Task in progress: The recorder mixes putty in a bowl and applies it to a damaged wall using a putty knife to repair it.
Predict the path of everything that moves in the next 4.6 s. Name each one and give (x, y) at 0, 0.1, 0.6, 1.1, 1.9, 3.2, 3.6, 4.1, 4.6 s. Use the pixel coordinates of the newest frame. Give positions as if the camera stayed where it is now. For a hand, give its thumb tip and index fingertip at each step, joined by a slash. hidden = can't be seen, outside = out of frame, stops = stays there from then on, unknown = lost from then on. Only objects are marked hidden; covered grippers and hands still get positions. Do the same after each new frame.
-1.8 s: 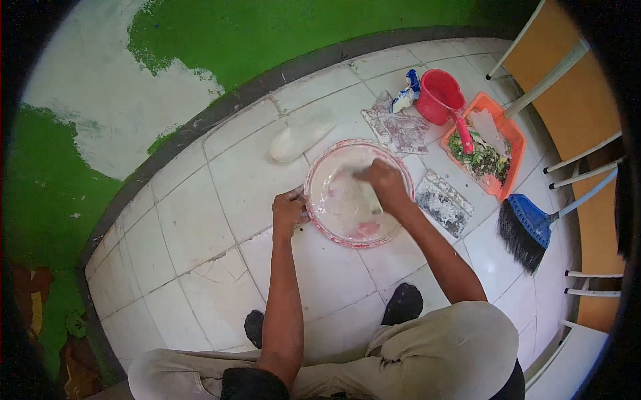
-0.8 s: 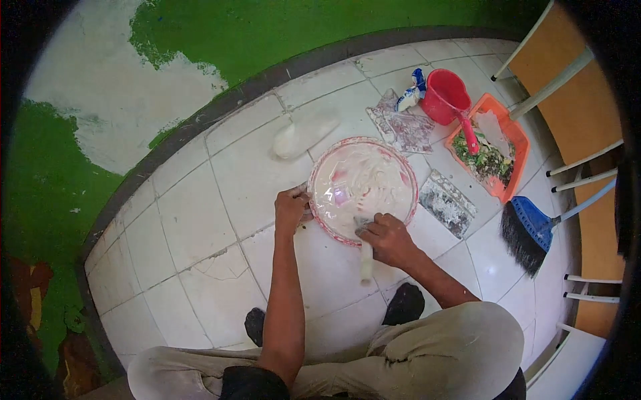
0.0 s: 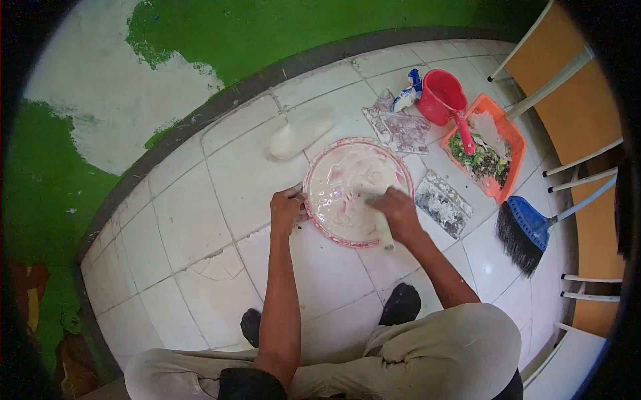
putty knife with pale handle: (380, 218) (384, 206) (366, 224) (356, 229) (404, 215) (379, 211) (355, 197) (346, 171) (369, 177)
right hand: (377, 217)/(370, 204) (384, 201)/(379, 190) (369, 218)/(360, 208) (359, 223)/(351, 215) (407, 216)/(396, 205) (368, 222)/(364, 218) (354, 216)/(348, 209) (344, 190)/(343, 184) (366, 188)/(365, 180)

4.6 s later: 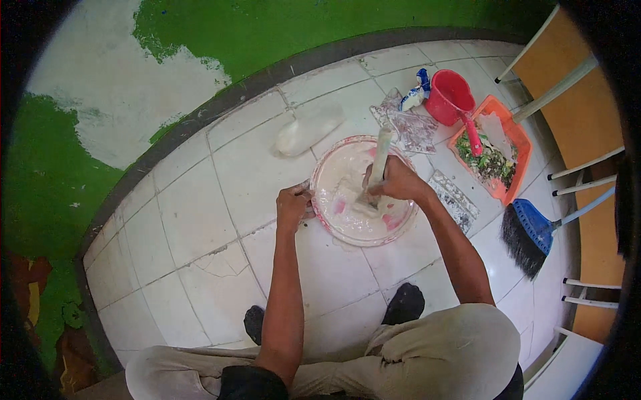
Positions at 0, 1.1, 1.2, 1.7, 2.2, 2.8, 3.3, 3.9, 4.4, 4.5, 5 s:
round red bowl of putty: (364, 191) (362, 190) (367, 190) (365, 190) (367, 189) (368, 191) (368, 190) (363, 189) (359, 172) stops
putty knife with pale handle: (377, 176) (412, 230) (415, 247) (435, 262) (441, 230) (418, 245) (464, 247) (426, 174) (424, 142) (427, 151) (402, 249)
left hand: (311, 192)/(313, 187) (308, 189)/(305, 184) (313, 189)/(310, 183) (309, 191)/(308, 186) (310, 190)/(308, 188) (309, 187)/(308, 185) (310, 185)/(307, 183) (304, 190)/(305, 191) (303, 176)/(305, 180) (303, 180)/(306, 183) (325, 241)/(316, 222)
right hand: (373, 186)/(372, 179) (410, 224)/(403, 213) (417, 246)/(408, 238) (432, 261)/(425, 253) (435, 227)/(438, 222) (419, 249)/(410, 239) (447, 234)/(448, 235) (420, 168)/(420, 176) (420, 135)/(418, 142) (428, 143)/(423, 149) (394, 249)/(398, 244)

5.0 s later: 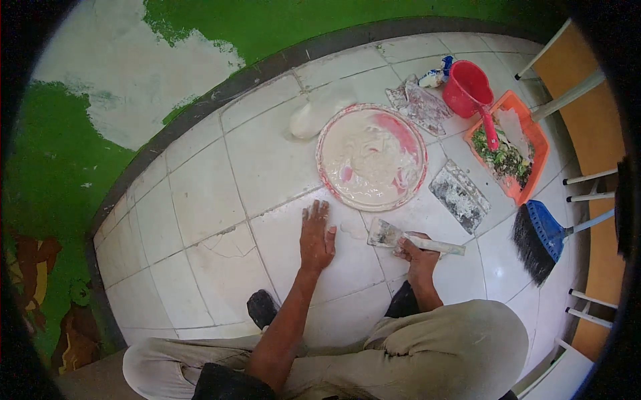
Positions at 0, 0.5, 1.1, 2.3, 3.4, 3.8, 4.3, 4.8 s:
putty knife with pale handle: (411, 240) (390, 238) (415, 199) (418, 243) (445, 184) (447, 174) stops
left hand: (333, 226)/(325, 206) (354, 244)/(336, 217) (363, 220)/(343, 187) (306, 170)/(311, 150) (367, 202)/(329, 200) (377, 196)/(338, 204) (393, 200)/(369, 196) (349, 224)/(343, 187)
right hand: (403, 239)/(407, 235) (381, 235)/(386, 232) (403, 201)/(408, 195) (417, 244)/(411, 233) (440, 181)/(446, 179) (440, 168)/(443, 166) (439, 169)/(442, 168) (439, 172)/(441, 172)

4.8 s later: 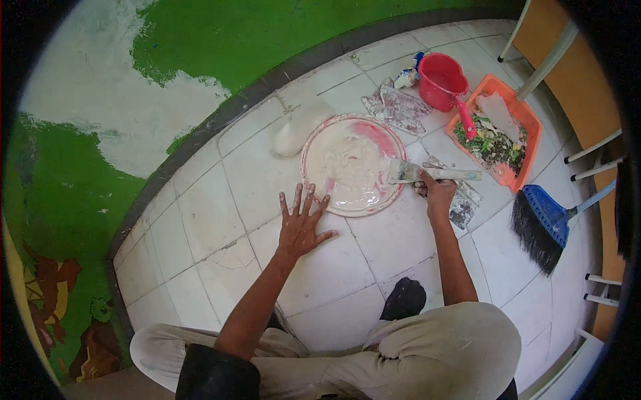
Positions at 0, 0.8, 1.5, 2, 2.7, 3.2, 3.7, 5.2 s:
putty knife with pale handle: (431, 174) (427, 201) (437, 197) (436, 196) (414, 230) (407, 219) (390, 207) (415, 236)
left hand: (337, 231)/(328, 196) (358, 245)/(339, 208) (356, 211)/(336, 180) (329, 237)/(329, 201) (316, 181)/(290, 172) (323, 175)/(300, 171) (296, 204)/(287, 189) (318, 196)/(309, 178)
right hand: (421, 170)/(425, 170) (419, 194)/(424, 192) (432, 189)/(438, 187) (428, 188)/(435, 186) (406, 226)/(409, 222) (396, 219)/(400, 216) (379, 209)/(383, 207) (415, 240)/(407, 227)

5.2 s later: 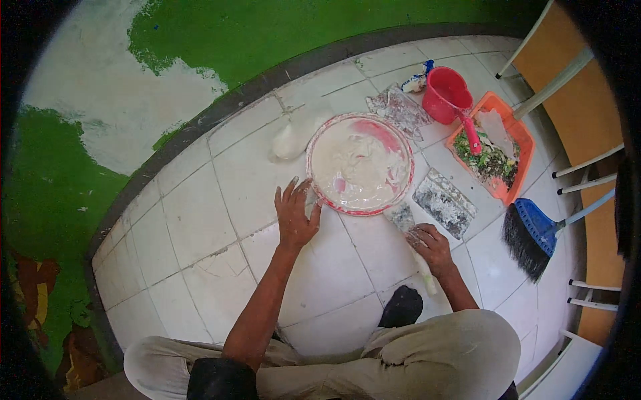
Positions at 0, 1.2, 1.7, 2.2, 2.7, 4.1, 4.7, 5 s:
putty knife with pale handle: (416, 245) (409, 183) (405, 193) (400, 190) (400, 190) hidden hidden hidden
left hand: (318, 202)/(309, 183) (311, 165)/(309, 156) (299, 151)/(328, 148) (322, 93)/(341, 105) (304, 47)/(330, 79) unknown
right hand: (414, 248)/(408, 236) (410, 181)/(403, 170) (408, 196)/(401, 182) (398, 141)/(381, 129) (368, 83)/(365, 100) unknown

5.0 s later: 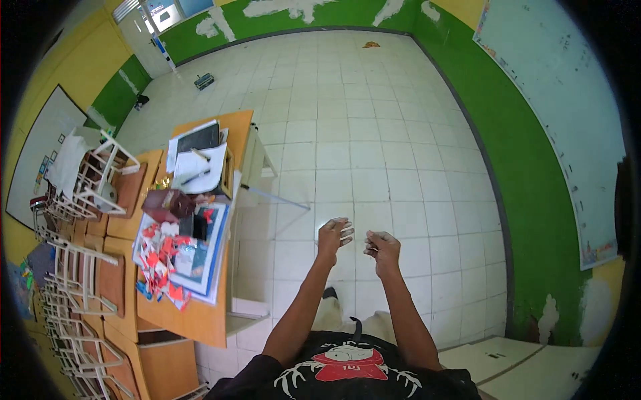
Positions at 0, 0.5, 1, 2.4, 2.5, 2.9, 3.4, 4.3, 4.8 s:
yellow-brown rag: (372, 45) (372, 45) (372, 45) (372, 45) (372, 45) (372, 45) (372, 45) (376, 57) (375, 29)
left hand: (343, 221)/(346, 220) (347, 122)/(351, 126) (338, 71)/(342, 76) (345, 14)/(348, 18) (347, 12)/(350, 15) (352, 10)/(354, 13) (358, 18)/(360, 20) (366, 40)/(367, 44) (374, 24)/(378, 27)
right hand: (369, 233)/(369, 237) (374, 131)/(373, 134) (357, 71)/(359, 71) (359, 16)/(358, 17) (362, 14)/(360, 16) (368, 10)/(366, 13) (371, 17)/(371, 21) (375, 54)/(377, 54) (372, 25)/(376, 25)

